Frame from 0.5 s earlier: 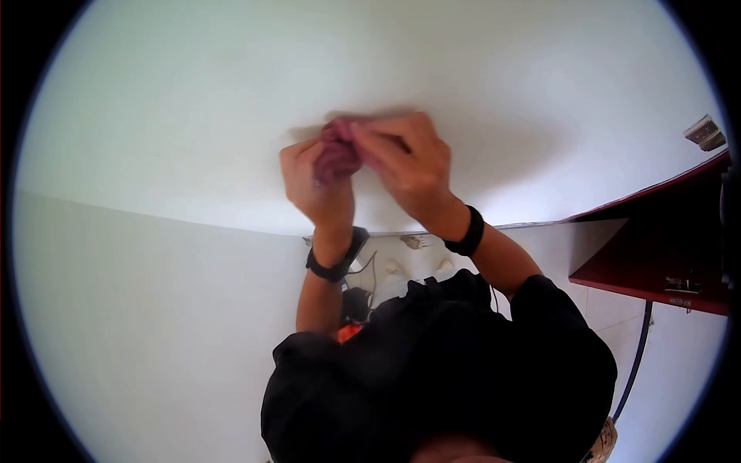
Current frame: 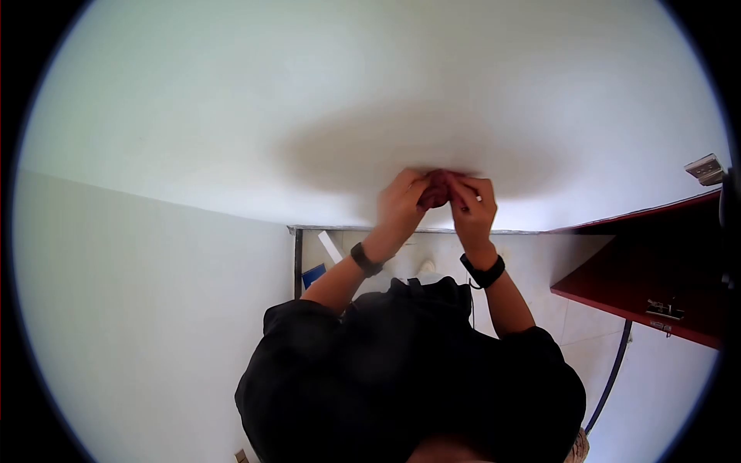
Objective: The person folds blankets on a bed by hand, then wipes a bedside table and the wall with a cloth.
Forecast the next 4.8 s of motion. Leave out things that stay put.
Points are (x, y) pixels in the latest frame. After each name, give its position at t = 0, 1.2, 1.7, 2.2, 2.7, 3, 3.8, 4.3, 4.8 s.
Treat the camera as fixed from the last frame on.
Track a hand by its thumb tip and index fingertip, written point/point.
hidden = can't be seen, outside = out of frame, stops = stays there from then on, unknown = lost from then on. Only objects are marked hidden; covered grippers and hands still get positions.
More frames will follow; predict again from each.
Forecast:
maroon cleaning cloth: (437, 188) (425, 175) (230, 0) (361, 182) (201, 27) (321, 153) (485, 167) (480, 242) (402, 333)
left hand: (444, 190)/(445, 176) (408, 180)/(410, 166) (198, 44)/outside (355, 187)/(349, 172) (182, 54)/(160, 42) (305, 163)/(294, 144) (471, 175)/(468, 158) (473, 249)/(466, 244) (402, 340)/(396, 340)
right hand: (462, 187)/(461, 174) (444, 170)/(440, 161) outside (379, 179)/(365, 170) (287, 14)/outside (352, 154)/(327, 140) (504, 169)/(500, 156) (493, 245)/(486, 236) (410, 336)/(401, 326)

